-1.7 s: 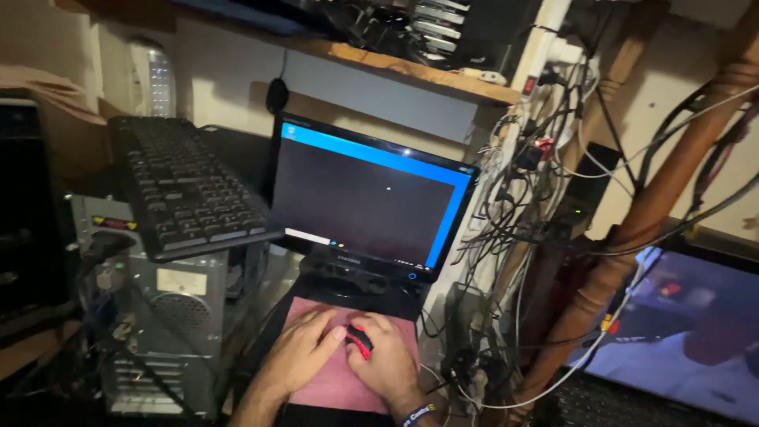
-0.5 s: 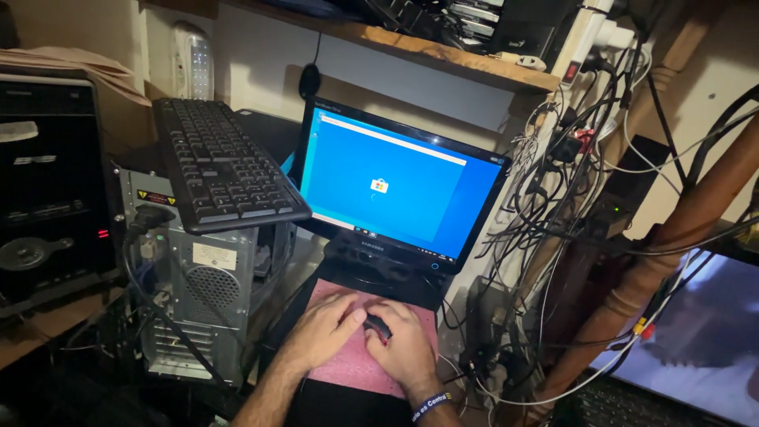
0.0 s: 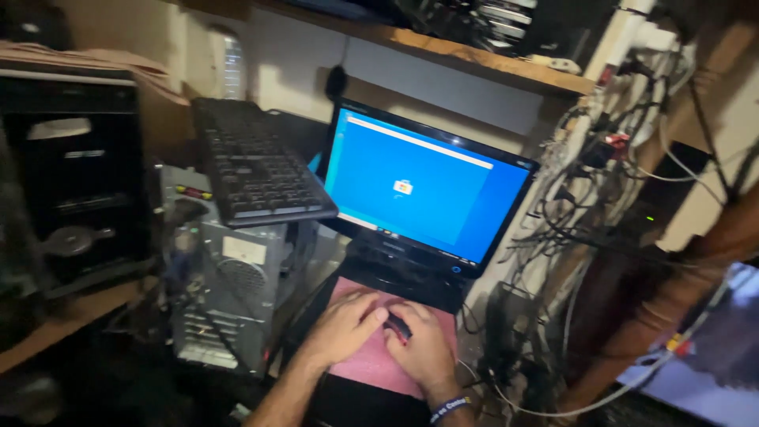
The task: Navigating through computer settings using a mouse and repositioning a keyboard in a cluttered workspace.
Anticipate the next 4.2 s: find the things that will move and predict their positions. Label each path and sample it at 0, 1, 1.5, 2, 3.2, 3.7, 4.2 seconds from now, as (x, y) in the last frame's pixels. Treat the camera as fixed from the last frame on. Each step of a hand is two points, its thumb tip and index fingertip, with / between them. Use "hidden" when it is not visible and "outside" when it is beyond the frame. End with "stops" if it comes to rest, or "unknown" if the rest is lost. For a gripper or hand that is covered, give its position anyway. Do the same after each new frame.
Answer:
left hand: (382, 311)/(383, 303) (377, 358)/(383, 327) (216, 276)/(224, 245) (210, 280)/(224, 250) (342, 326)/(350, 308) (366, 272)/(371, 275) (352, 271)/(367, 279)

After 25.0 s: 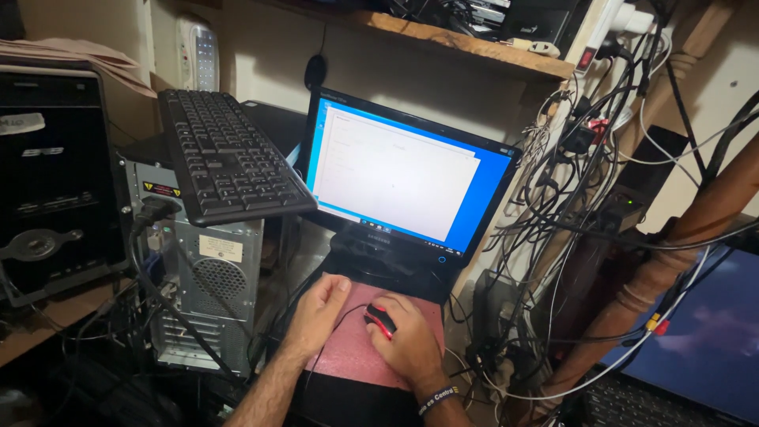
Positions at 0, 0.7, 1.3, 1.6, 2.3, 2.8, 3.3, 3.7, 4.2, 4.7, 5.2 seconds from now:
black and red wired mouse: (381, 320) (380, 324) (378, 325) (379, 325) (378, 326) (378, 324) (382, 317) (365, 318) (361, 311) (377, 308) (378, 310)
left hand: (345, 283)/(351, 292) (347, 286)/(352, 292) (344, 284)/(350, 294) (345, 285)/(351, 294) (347, 287)/(352, 296) (347, 286)/(352, 296) (343, 281)/(349, 293) (317, 280)/(333, 279) (307, 275)/(330, 271) (355, 271)/(353, 278) (361, 278)/(356, 286)
right hand: (373, 328)/(373, 300) (373, 330)/(369, 304) (372, 329)/(365, 309) (372, 328)/(365, 310) (372, 330)/(365, 311) (372, 331)/(367, 304) (374, 321)/(376, 295) (362, 324)/(364, 299) (355, 319)/(359, 286) (363, 311)/(367, 286) (364, 318)/(370, 294)

